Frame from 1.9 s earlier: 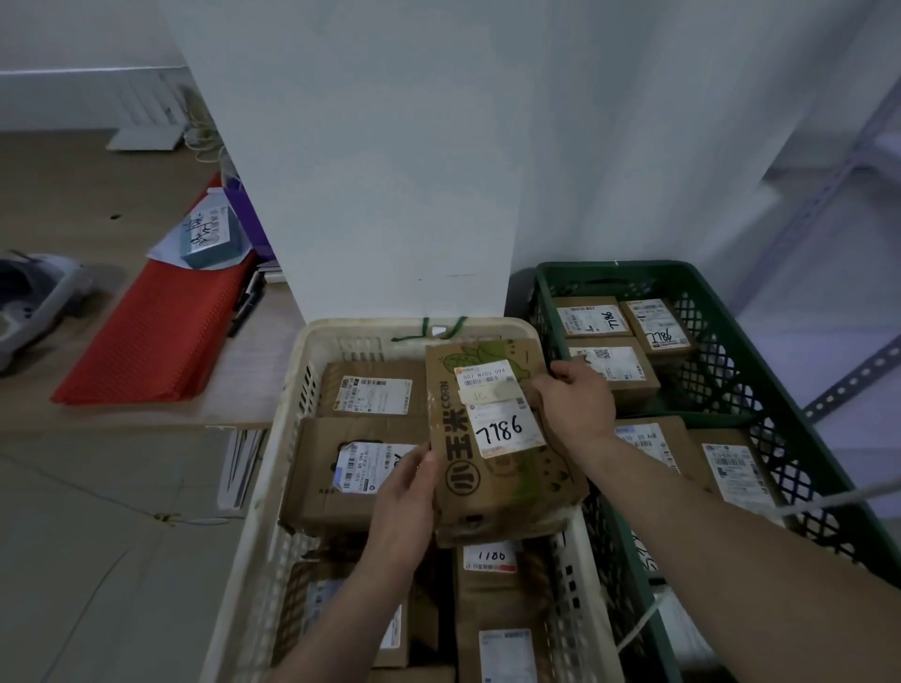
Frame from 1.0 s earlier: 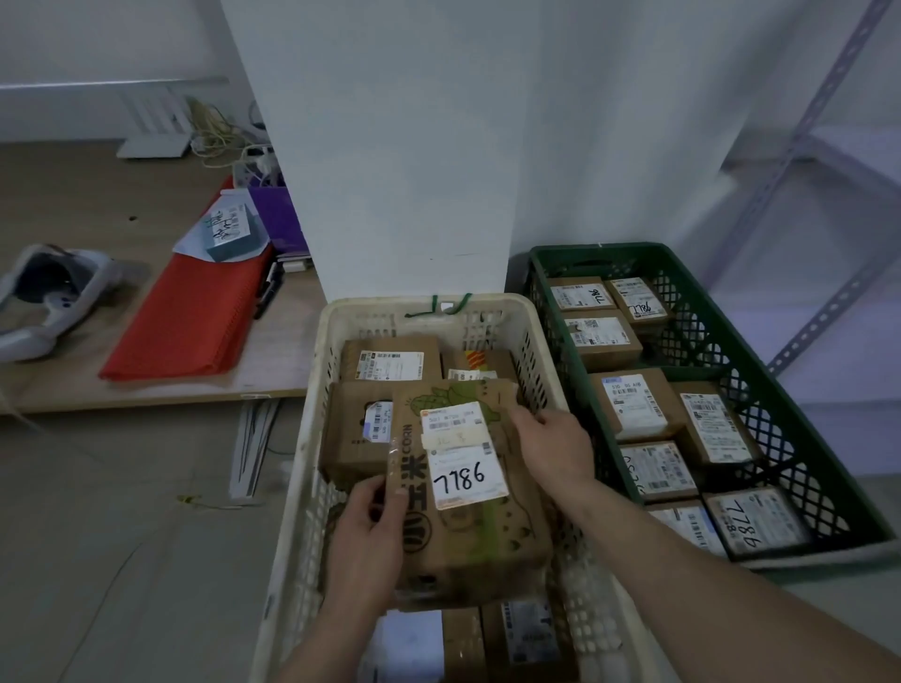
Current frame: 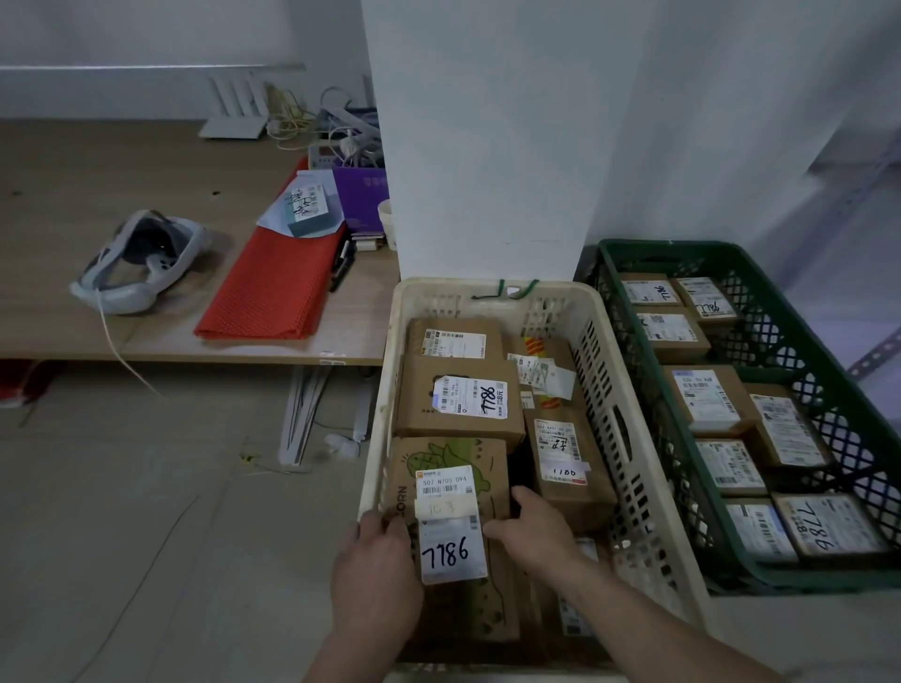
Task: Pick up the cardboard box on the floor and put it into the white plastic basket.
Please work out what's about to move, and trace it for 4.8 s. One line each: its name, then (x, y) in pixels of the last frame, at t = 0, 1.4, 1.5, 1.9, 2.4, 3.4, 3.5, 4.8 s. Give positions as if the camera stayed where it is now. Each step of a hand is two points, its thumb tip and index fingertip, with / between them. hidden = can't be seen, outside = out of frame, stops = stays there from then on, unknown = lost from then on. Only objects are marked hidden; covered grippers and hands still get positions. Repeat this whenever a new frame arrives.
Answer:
corn-printed cardboard box: (452, 542) (426, 544) stops
narrow cardboard box marked 1180: (567, 462) (567, 447) (564, 446) (562, 453) (570, 481) (561, 480) (562, 479) (590, 573)
left hand: (404, 550)/(409, 520) (560, 445)/(549, 444) (554, 449)/(550, 454) (563, 458)/(550, 464) (586, 503)/(567, 491) (557, 496)/(552, 491) (559, 499)/(554, 495) (524, 490)/(530, 481)
right hand: (481, 523)/(485, 507) (587, 460)/(586, 461) (583, 458)/(583, 459) (585, 471)/(589, 456) (588, 525)/(591, 491) (589, 502)/(589, 512) (588, 506)/(590, 513) (557, 503)/(559, 503)

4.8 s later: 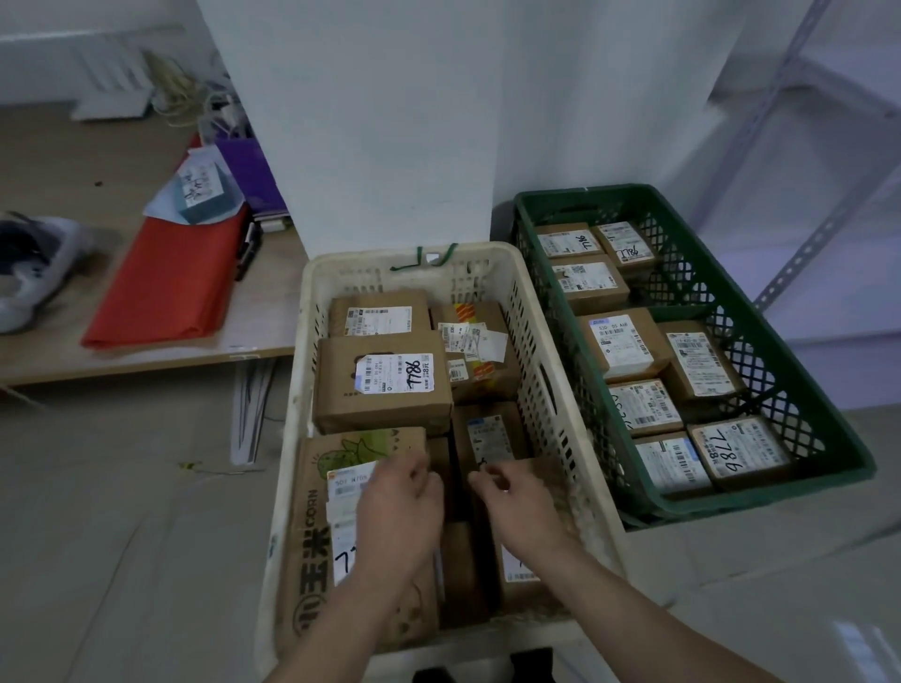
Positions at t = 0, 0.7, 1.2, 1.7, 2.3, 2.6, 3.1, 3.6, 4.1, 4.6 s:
corn-printed cardboard box: (359, 535) (376, 531) (383, 525) (450, 409) (498, 322) (495, 309) (477, 310) (483, 321) (480, 323) (478, 315)
left hand: (428, 465)/(435, 454) (348, 499)/(343, 473) (345, 497)/(336, 472) (395, 379)/(397, 354) (456, 327)/(464, 297) (458, 321)/(461, 285) (435, 324)/(447, 299) (450, 328)/(456, 289) (462, 333)/(446, 300) (462, 361)/(439, 301)
right hand: (471, 470)/(478, 469) (418, 486)/(423, 473) (429, 476)/(434, 473) (492, 366)/(493, 391) (530, 294)/(525, 294) (523, 276)/(521, 279) (504, 268)/(498, 250) (515, 292)/(516, 279) (481, 374)/(481, 297) (487, 355)/(486, 298)

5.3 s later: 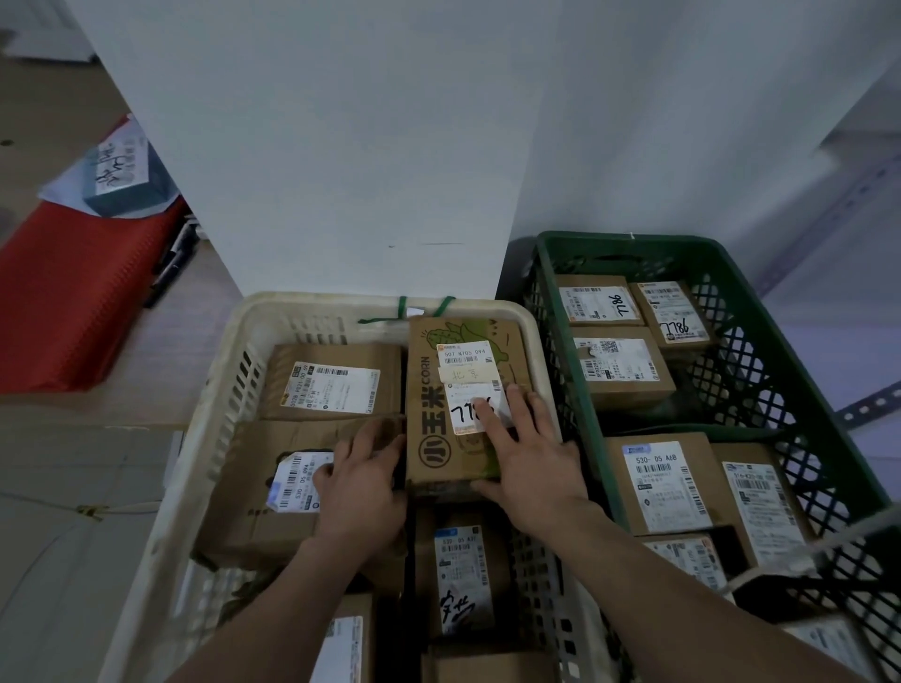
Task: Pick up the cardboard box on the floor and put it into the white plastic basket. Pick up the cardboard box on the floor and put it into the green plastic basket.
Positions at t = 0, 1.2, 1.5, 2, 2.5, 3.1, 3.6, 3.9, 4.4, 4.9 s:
corn-printed cardboard box: (467, 401) (468, 402) (469, 408) (474, 422) stops
left hand: (399, 487)/(405, 425) (410, 497)/(423, 428) (431, 513)/(417, 421) (369, 611)/(321, 475) outside outside unknown
right hand: (470, 474)/(479, 391) (473, 490)/(482, 392) (474, 506)/(496, 394) (517, 602)/(588, 479) outside/(669, 662) outside unknown

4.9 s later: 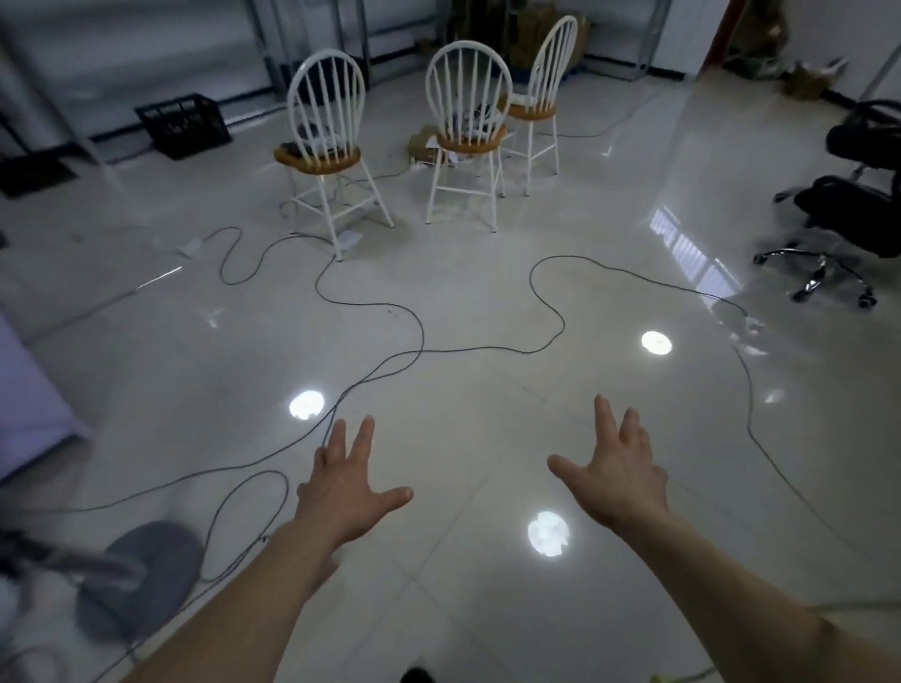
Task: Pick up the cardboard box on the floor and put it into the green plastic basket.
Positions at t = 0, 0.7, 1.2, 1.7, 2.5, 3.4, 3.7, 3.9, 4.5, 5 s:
flat cardboard box marked 134: hidden (289, 567) (289, 567) (289, 567) (261, 492) (592, 365) outside outside hidden hidden
left hand: (411, 487)/(364, 411) (225, 496)/(159, 486) (254, 552)/(204, 553) (280, 579)/(240, 594) (241, 512)/(229, 510) (534, 341)/(535, 331) outside outside unknown
right hand: (553, 453)/(607, 393) (339, 420)/(364, 366) (319, 467)/(331, 425) (307, 541)/(315, 503) (277, 479)/(288, 468) (696, 361)/(675, 375) outside unknown

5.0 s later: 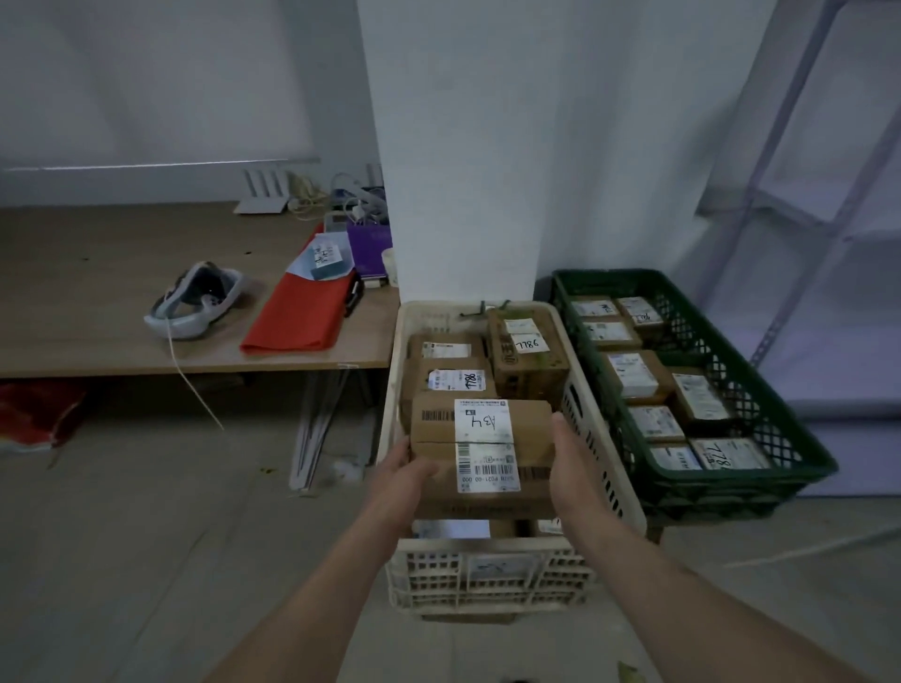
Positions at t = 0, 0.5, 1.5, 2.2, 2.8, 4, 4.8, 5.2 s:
flat cardboard box marked 134: (483, 455) (464, 430) (450, 437) (447, 434) (447, 434) (447, 434) (447, 434) (450, 443)
left hand: (434, 466)/(441, 439) (446, 428)/(441, 413) (443, 469)/(445, 433) (444, 483)/(477, 466) (465, 471)/(466, 454) (438, 463)/(440, 434) (440, 467)/(435, 423) (437, 446)/(430, 421)
right hand: (557, 411)/(527, 435) (506, 392)/(496, 410) (485, 454)/(506, 416) (548, 523)/(529, 480) (542, 489)/(548, 448) (520, 377)/(513, 349) (496, 436)/(507, 402) (486, 454)/(501, 438)

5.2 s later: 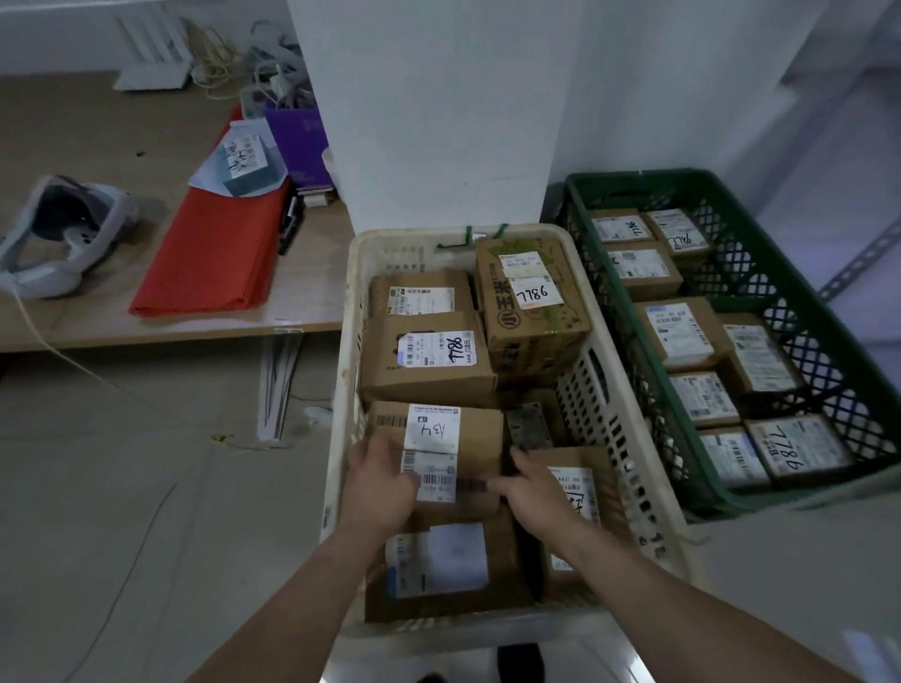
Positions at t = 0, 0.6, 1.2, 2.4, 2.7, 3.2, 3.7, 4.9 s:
flat cardboard box marked 134: (434, 456) (461, 541) (428, 550) (430, 539) stops
left hand: (415, 473)/(404, 430) (443, 499)/(392, 437) (369, 545)/(374, 489) (438, 563)/(428, 453) (422, 596)/(414, 481) (541, 545)/(506, 447) (729, 475)/(683, 386) (705, 375)/(680, 331)
right hand: (485, 477)/(504, 440) (508, 509)/(524, 496) (475, 530)/(498, 526) (474, 465)/(532, 397) (550, 551)/(583, 464) (661, 473)/(688, 407) (788, 441)/(798, 391) (754, 399)/(729, 349)

